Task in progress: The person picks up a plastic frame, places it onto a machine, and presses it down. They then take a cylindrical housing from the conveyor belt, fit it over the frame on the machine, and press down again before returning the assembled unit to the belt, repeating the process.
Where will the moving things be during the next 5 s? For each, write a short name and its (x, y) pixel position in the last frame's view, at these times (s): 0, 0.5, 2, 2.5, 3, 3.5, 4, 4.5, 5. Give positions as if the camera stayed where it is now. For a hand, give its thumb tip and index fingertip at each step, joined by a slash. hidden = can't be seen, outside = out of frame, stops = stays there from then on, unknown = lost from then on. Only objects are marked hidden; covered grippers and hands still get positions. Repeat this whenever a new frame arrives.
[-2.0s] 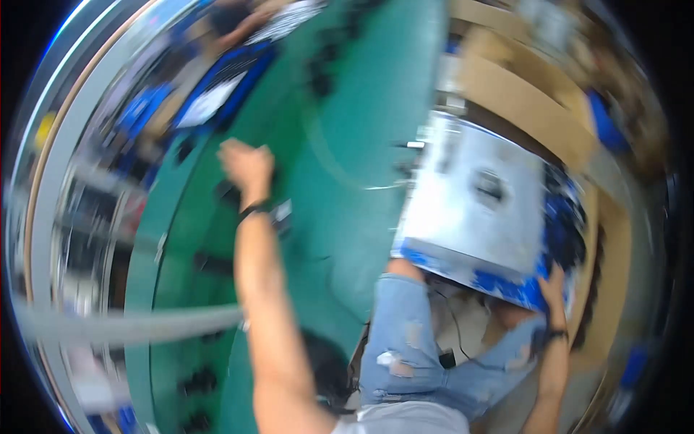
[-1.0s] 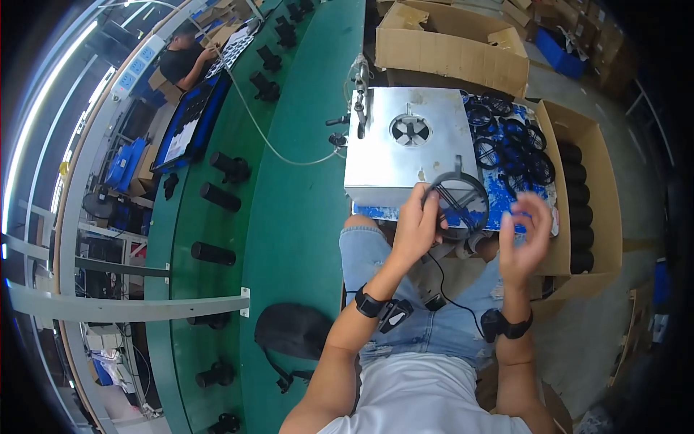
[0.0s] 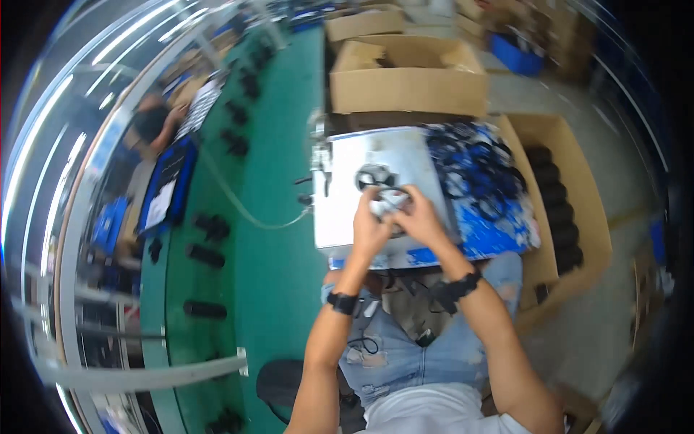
black plastic ring frame: (389, 203) (367, 178) (373, 179) (373, 175) (380, 174) (361, 181) stops
black cylindrical housing: (206, 255) (206, 255) (206, 255) (206, 255) (206, 255) (208, 247) (209, 239) (211, 232) (296, 275)
left hand: (387, 216)/(377, 191) (366, 180)/(355, 165) (287, 156)/(285, 154) (387, 196)/(380, 188) (383, 205)/(376, 197) (211, 221)/(198, 211) (214, 224)/(201, 212) (230, 229)/(216, 224) (302, 232)/(278, 190)
right hand: (393, 215)/(395, 198) (380, 177)/(377, 158) (381, 184)/(387, 160) (388, 167)/(389, 157) (397, 160)/(403, 154) (423, 180)/(424, 178) (411, 184)/(412, 179) (415, 175)/(416, 168) (360, 227)/(329, 225)

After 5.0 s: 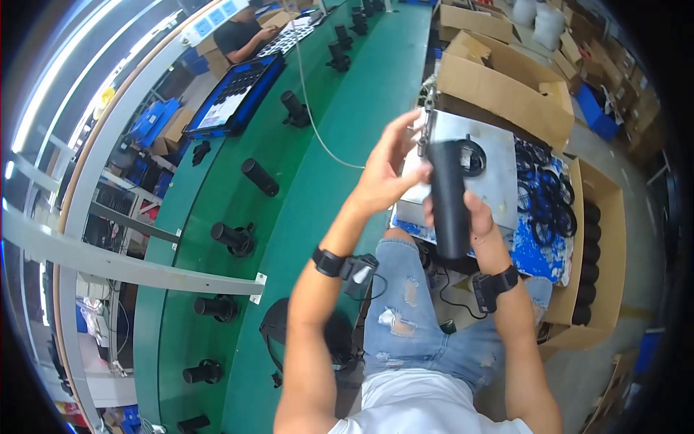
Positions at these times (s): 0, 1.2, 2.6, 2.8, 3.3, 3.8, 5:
black plastic ring frame: (470, 157) (470, 157) (470, 157) (470, 157) (470, 157) hidden (247, 232)
black cylindrical housing: (448, 201) (474, 137) (474, 138) (478, 138) (476, 135) hidden (232, 223)
left hand: (431, 171)/(419, 124) (467, 255)/(473, 256) (455, 239)/(462, 239) (420, 181)/(425, 182) (402, 130)/(394, 138) (382, 120)/(380, 121) (232, 215)/(215, 221)
right hand: (477, 192)/(438, 179) (469, 141)/(482, 135) (473, 143)/(476, 127) stops

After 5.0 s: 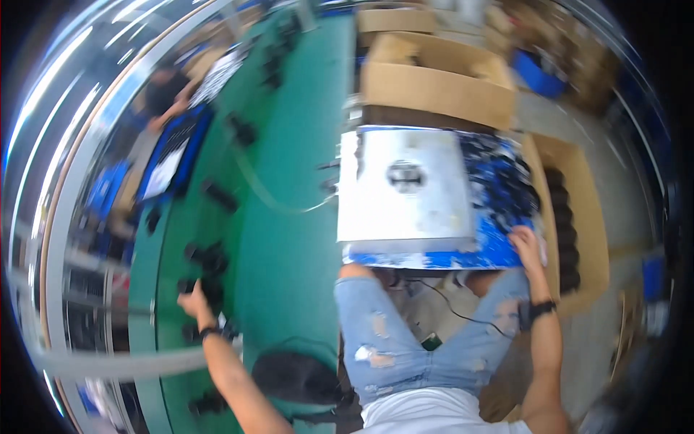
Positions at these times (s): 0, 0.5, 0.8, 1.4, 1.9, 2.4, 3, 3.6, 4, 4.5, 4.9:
black plastic ring frame: (215, 294) (221, 273) stops
black cylindrical housing: (197, 290) (207, 271) stops
black plastic ring frame: hidden (509, 202) (510, 199) (462, 263) (452, 274) (439, 230) (418, 177) (418, 176) (414, 175) (415, 175) (420, 177)
left hand: (196, 281)/(182, 289) (264, 288)/(253, 275) (331, 299)/(329, 291) (446, 260)/(446, 255) (446, 272)/(444, 259) (444, 233)/(434, 219) (415, 184)/(407, 165) (410, 171)/(401, 149) (406, 172)/(401, 152) (391, 168)/(388, 160) (320, 138)/(319, 149)
right hand: (512, 237)/(513, 231) (507, 223)/(510, 216) (502, 213)/(506, 207) (459, 298)/(459, 294) (455, 278)/(453, 259) (442, 233)/(448, 220) (421, 184)/(423, 171) (425, 174)/(429, 156) (411, 198)/(432, 158) (409, 193)/(431, 157) (401, 196)/(424, 158)

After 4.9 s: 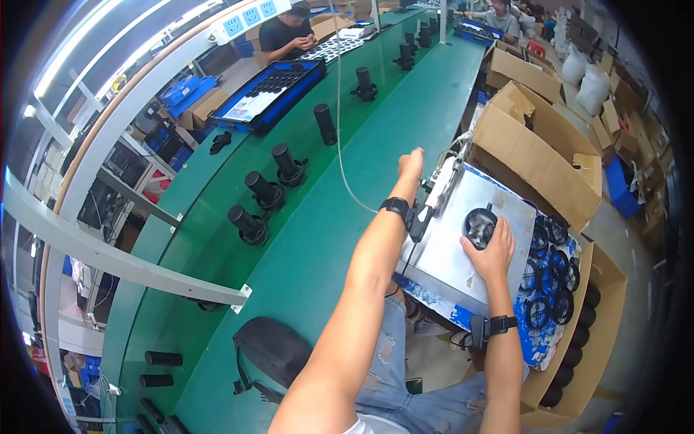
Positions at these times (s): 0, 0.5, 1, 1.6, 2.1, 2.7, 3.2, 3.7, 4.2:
black cylindrical housing: (325, 124) (325, 124) (325, 124) (325, 124) (325, 124) (352, 82) (341, 115) (454, 404) (490, 377)
left hand: (402, 147)/(396, 156) (470, 240)/(474, 228) (467, 249)/(463, 243) (388, 247)/(394, 237) (312, 128)/(311, 121) (330, 115)/(327, 96) (313, 129)/(304, 114) (443, 316)/(472, 265) (446, 380)/(469, 337)
right hand: (455, 237)/(491, 211) (484, 219)/(494, 213) (489, 227)/(494, 220) (505, 234)/(507, 235) (506, 247)/(507, 249) (504, 259)/(504, 261) (504, 245)/(510, 237) (427, 330)/(435, 275) (482, 378)/(516, 340)

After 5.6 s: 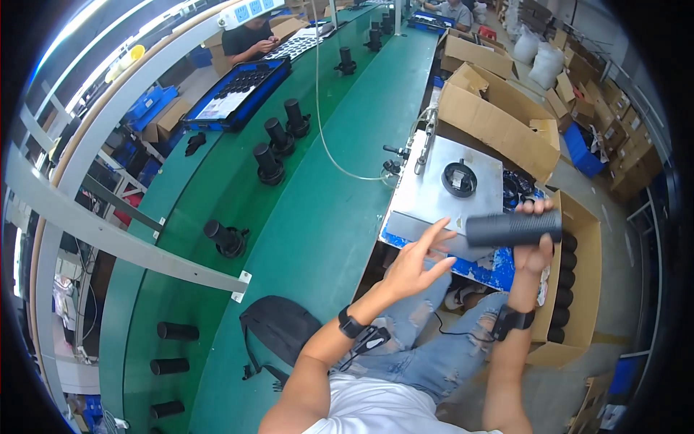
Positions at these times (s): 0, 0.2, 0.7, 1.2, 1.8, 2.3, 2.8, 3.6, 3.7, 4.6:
black plastic ring frame: (459, 179) (459, 179) (459, 179) (459, 179) (459, 179) (459, 179) (460, 161) (232, 233) (221, 237) (234, 224)
black cylindrical housing: (513, 229) (493, 164) (471, 168) (474, 171) (474, 170) (476, 171) (493, 139) (225, 216) (221, 223) (225, 216)
left hand: (448, 263)/(448, 225) (437, 263)/(439, 244) (429, 257)/(431, 253) (426, 262)/(430, 260) (393, 148)/(395, 144) (404, 151)/(393, 159) (414, 202)/(394, 163) (241, 215)/(212, 221) (233, 217)/(208, 225) (291, 278)/(277, 265)
right hand: (542, 236)/(543, 196) (502, 160)/(507, 144) (459, 163)/(471, 157) (464, 164)/(470, 155) (465, 167)/(471, 157) (466, 168)/(475, 156) (483, 185)/(489, 150) (434, 262)/(432, 251) (430, 263)/(428, 252) (505, 257)/(503, 251)

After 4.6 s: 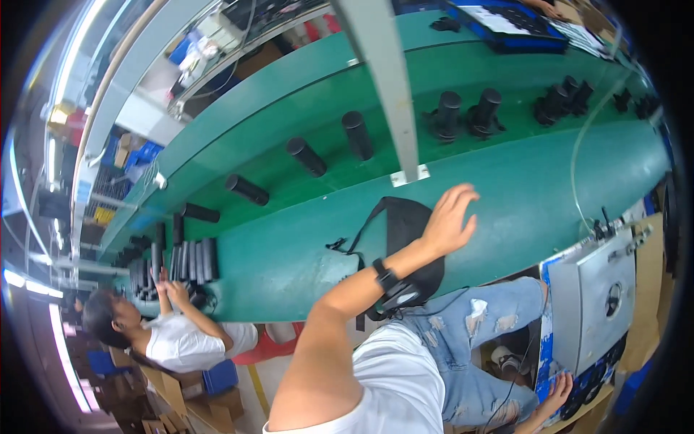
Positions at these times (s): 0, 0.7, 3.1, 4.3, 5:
black plastic ring frame: hidden hidden (564, 384) (559, 349) (609, 293)
left hand: (471, 219)/(474, 198) (519, 325)/(526, 318) (504, 355)/(511, 351) (558, 348)/(567, 334) (608, 286)/(619, 274)
right hand: (565, 378)/(568, 372) (559, 389)/(563, 385) (552, 388)/(557, 390) (559, 352)/(568, 349) (607, 301)/(618, 295)

